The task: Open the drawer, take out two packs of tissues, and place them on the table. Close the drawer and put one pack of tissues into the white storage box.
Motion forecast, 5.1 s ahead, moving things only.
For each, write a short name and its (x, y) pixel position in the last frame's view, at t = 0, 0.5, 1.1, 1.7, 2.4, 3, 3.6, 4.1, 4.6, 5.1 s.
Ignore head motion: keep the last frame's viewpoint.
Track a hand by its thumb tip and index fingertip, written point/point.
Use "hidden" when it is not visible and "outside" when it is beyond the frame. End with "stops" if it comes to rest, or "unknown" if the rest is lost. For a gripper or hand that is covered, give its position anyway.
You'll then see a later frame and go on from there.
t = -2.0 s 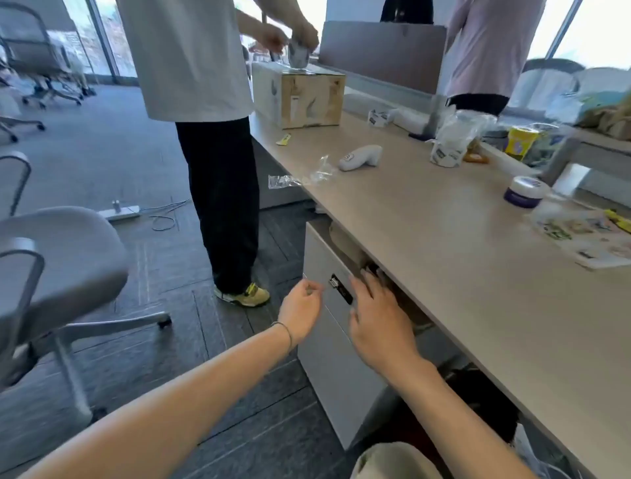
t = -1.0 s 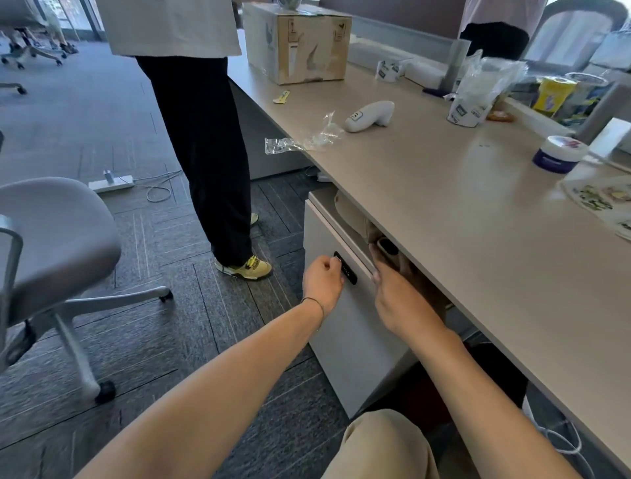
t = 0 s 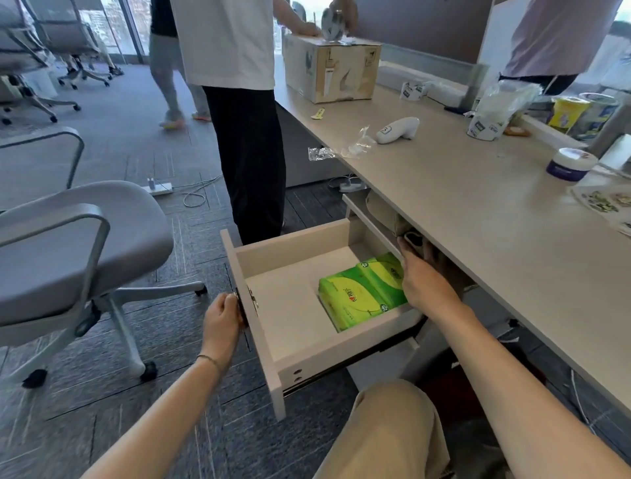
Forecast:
green tissue pack: (353, 298) (354, 300) (323, 304) (312, 307) (315, 303) (394, 207) (538, 220) (542, 227) stops
green tissue pack: (391, 272) (391, 272) (377, 274) (351, 267) (376, 229) (529, 216) outside outside outside outside
left hand: (235, 297)/(239, 310) (334, 279)/(356, 274) (301, 312)/(327, 281) (296, 315)/(319, 281) (310, 318)/(327, 266) (394, 237)/(392, 161) (548, 240)/(562, 175) (553, 243)/(558, 195) (494, 212)/(505, 177) (288, 235)/(292, 208)
right hand: (414, 267)/(401, 237) (396, 294)/(377, 280) (376, 302)/(380, 270) (343, 286)/(349, 254) (381, 250)/(381, 201) (544, 230)/(561, 177) outside outside (618, 230)/(628, 178) (360, 228)/(352, 190)

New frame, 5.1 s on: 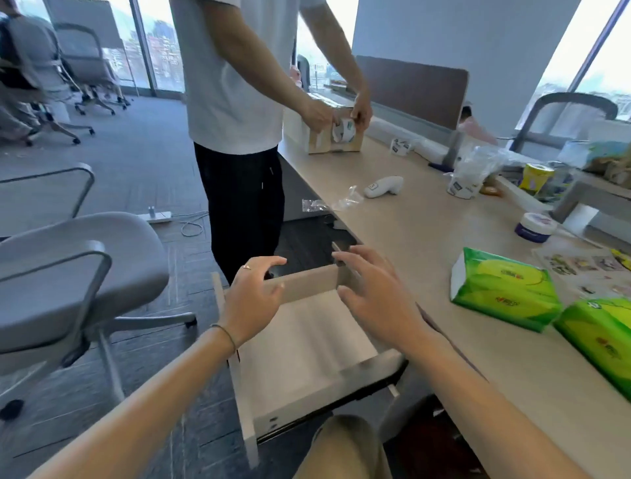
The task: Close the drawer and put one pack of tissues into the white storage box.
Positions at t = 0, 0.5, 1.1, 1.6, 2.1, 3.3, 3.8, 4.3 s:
white cabinet drawer: (301, 346) (292, 347) (329, 325) (354, 307) (361, 306) (417, 348) hidden hidden
left hand: (278, 285)/(283, 260) (245, 341)/(234, 304) (323, 314)/(313, 290) (374, 329)/(357, 303) (394, 357)/(373, 309) outside outside outside
right hand: (341, 286)/(335, 252) (299, 325)/(295, 293) (353, 333)/(359, 299) (385, 357)/(406, 311) (406, 360)/(412, 310) outside outside outside

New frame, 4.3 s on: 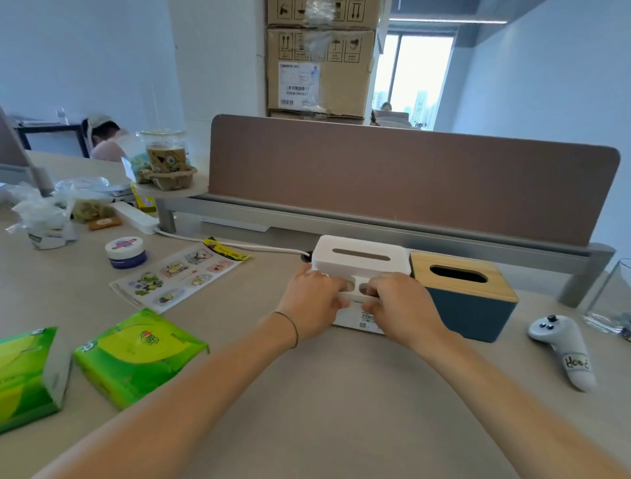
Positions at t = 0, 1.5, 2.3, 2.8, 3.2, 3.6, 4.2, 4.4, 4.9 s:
white storage box: (357, 296) (361, 353) stops
white slotted lid: (360, 265) (361, 304) (474, 349) (591, 464) (588, 476) (566, 463) stops
left hand: (347, 292)/(349, 283) (297, 285)/(321, 289) (466, 377)/(447, 320) outside/(554, 416) outside/(545, 433) (559, 417)/(539, 380) (268, 322)/(275, 296) (190, 319)/(199, 299) (134, 324)/(148, 303)
right hand: (367, 300)/(367, 301) (329, 321)/(332, 282) (445, 372)/(453, 308) outside/(579, 385) outside/(574, 402) (558, 413)/(548, 353) (304, 325)/(296, 275) (223, 342)/(219, 292) (115, 411)/(163, 316)

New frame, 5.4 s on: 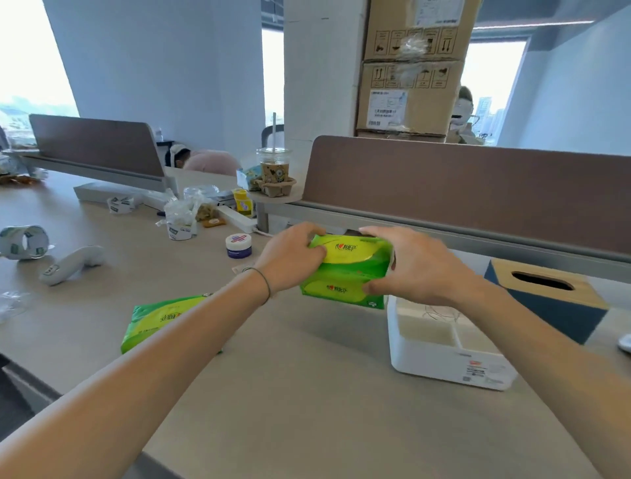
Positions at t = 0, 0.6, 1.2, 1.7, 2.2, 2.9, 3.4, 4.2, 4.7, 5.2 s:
green tissue pack: (347, 270) (456, 282) (450, 298) (456, 296) stops
white slotted lid: outside outside outside outside outside (595, 362) (466, 306) (453, 308) stops
left hand: (323, 245)/(326, 230) (433, 249)/(428, 241) (430, 267)/(419, 264) (555, 312)/(549, 301) outside (574, 359)/(584, 330) (444, 304)/(452, 286) (438, 310)/(435, 294) (431, 288)/(429, 274) (431, 286)/(431, 271)
right hand: (365, 288)/(359, 229) (487, 300)/(465, 256) (483, 314)/(464, 267) (615, 370)/(583, 318) outside outside/(618, 354) (497, 316)/(484, 293) (479, 316)/(467, 299) (461, 294)/(460, 276) (469, 295)/(471, 273)

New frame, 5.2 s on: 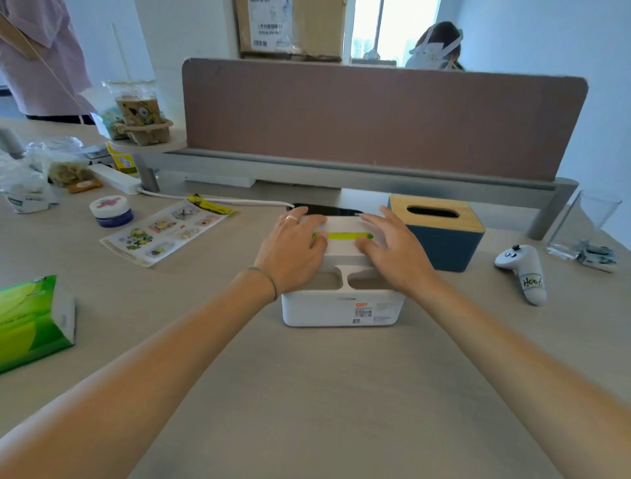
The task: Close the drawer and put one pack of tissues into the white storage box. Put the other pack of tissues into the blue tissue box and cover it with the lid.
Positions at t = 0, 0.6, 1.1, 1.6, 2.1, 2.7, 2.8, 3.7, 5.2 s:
green tissue pack: (342, 237) (321, 209) (311, 194) stops
white storage box: (342, 291) (319, 255) (312, 232) stops
white slotted lid: (342, 252) (321, 222) (313, 204) stops
blue tissue box: (442, 246) (442, 246) (442, 246) (442, 246) (428, 250) (425, 286) (422, 302) (408, 325) (397, 294)
wooden slotted lid: (435, 213) (435, 213) (435, 213) (435, 213) (430, 215) (432, 242) (429, 257) (419, 282) (258, 260)
left hand: (321, 232)/(323, 216) (297, 215)/(293, 199) (295, 199)/(293, 188) (354, 189)/(361, 171) (421, 225)/(412, 207) (418, 254)/(411, 230) (414, 273)/(409, 246) (402, 343)/(371, 253) (250, 299)/(243, 238)
right hand: (359, 236)/(364, 213) (334, 227)/(341, 204) (325, 201)/(328, 192) (403, 190)/(398, 173) (453, 224)/(453, 210) (463, 258)/(455, 239) (459, 274)/(452, 254) (386, 268)/(413, 304) (261, 260)/(269, 283)

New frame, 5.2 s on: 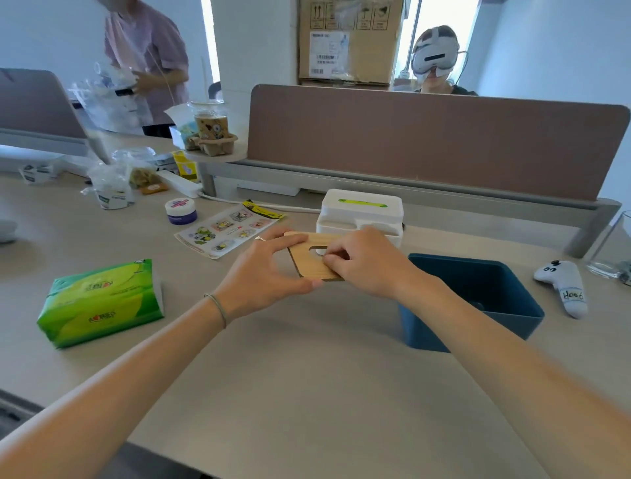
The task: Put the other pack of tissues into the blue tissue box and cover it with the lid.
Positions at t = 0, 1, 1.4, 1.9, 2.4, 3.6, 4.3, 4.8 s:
green tissue pack: (102, 301) (102, 301) (102, 301) (98, 302) (138, 280) (487, 267) (474, 296) (458, 307)
wooden slotted lid: (317, 256) (302, 299) (318, 297) stops
left hand: (319, 285)/(309, 235) (292, 317)/(288, 275) (178, 292)/(173, 244) (103, 327)/(97, 267) (141, 306)/(137, 239) (470, 290)/(463, 228) (443, 334)/(450, 270) (435, 327)/(440, 289)
right hand: (326, 254)/(331, 274) (302, 283)/(288, 262) (207, 267)/(192, 243) (155, 280)/(137, 257) (169, 306)/(160, 234) (510, 304)/(505, 244) (496, 323)/(484, 276) (475, 344)/(463, 301)

